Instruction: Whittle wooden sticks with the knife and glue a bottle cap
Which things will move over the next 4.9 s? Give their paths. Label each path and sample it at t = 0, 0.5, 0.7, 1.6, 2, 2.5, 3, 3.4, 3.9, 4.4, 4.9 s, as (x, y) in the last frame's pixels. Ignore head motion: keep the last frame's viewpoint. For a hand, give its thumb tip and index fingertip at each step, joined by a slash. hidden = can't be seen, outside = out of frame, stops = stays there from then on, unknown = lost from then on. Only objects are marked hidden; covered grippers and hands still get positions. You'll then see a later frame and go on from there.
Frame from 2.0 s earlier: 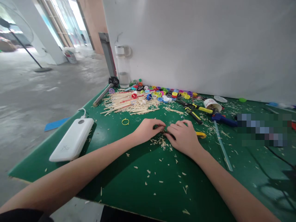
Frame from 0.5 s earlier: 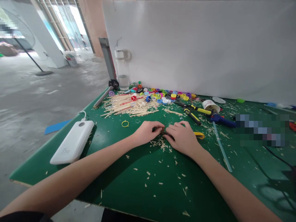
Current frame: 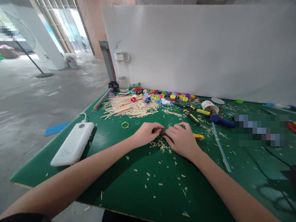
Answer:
left hand: (159, 130)/(165, 130) (159, 130)/(165, 130) (160, 130)/(165, 131) (159, 130)/(165, 132) (160, 130)/(164, 129) (161, 130)/(163, 131) (160, 129)/(160, 131) (162, 130)/(159, 132) stops
right hand: (165, 135)/(167, 136) (165, 135)/(167, 136) (165, 135)/(166, 136) (166, 135)/(170, 136) (166, 134)/(170, 135) (165, 135)/(169, 136) (167, 137)/(173, 138) (168, 135)/(172, 137) (167, 135)/(172, 137) (168, 134)/(174, 137) (166, 134)/(170, 136)

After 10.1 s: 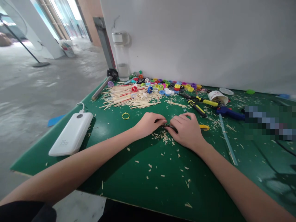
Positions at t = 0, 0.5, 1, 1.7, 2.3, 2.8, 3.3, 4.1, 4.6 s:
left hand: (166, 121)/(167, 125) (165, 120)/(167, 125) (164, 120)/(169, 122) (167, 121)/(168, 128) (165, 121)/(164, 120) stops

